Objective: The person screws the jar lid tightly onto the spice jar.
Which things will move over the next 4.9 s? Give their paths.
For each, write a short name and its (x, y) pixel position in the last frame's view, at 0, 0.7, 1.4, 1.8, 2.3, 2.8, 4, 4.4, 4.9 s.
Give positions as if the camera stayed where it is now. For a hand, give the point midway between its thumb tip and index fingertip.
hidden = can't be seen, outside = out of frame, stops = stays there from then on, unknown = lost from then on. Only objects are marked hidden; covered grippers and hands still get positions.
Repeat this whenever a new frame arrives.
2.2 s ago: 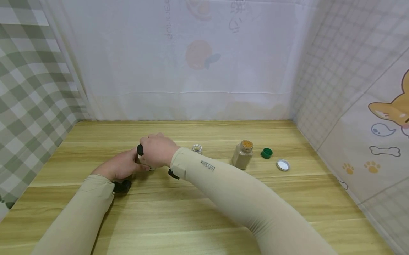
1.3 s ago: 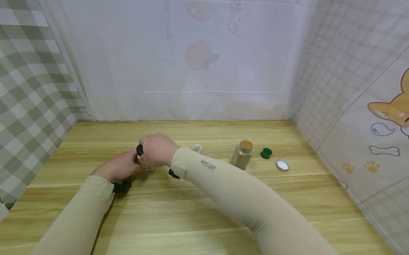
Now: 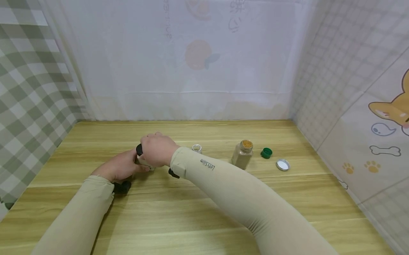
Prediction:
right hand: (146, 153) (146, 153) (147, 154) (151, 150) (175, 125) (218, 116) (273, 146) (272, 153) (272, 155)

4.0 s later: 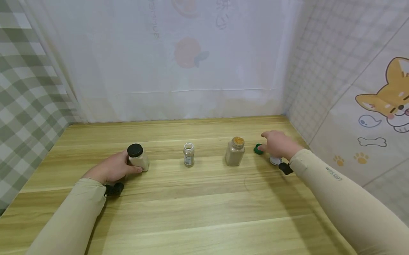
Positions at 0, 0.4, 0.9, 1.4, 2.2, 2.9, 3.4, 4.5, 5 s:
green jar cap: (258, 149) (259, 148) (259, 148) (259, 148) (259, 148) (258, 148) (258, 148) (254, 124) (234, 124)
left hand: (145, 163) (145, 164) (143, 158) (164, 133) (194, 151) (196, 154) (197, 157) stops
right hand: (265, 142) (264, 149) (265, 151) (264, 150) (264, 151) (264, 150) (263, 149) (257, 130) (238, 129)

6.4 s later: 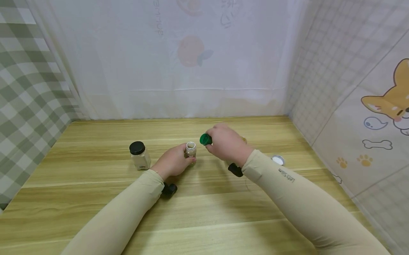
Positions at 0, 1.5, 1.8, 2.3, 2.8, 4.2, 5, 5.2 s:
green jar cap: (206, 140) (199, 144) (199, 144) (195, 144) (192, 145) (189, 145) stops
right hand: (211, 143) (205, 147) (203, 146) (200, 146) (196, 146) (194, 148) stops

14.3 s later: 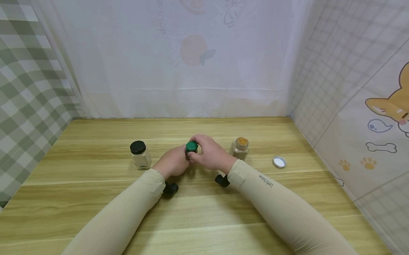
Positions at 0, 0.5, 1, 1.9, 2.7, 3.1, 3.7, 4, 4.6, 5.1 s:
right hand: (192, 150) (192, 150) (192, 151) (193, 152) (193, 152) (195, 145) (213, 132) (237, 125) (278, 152) (283, 162)

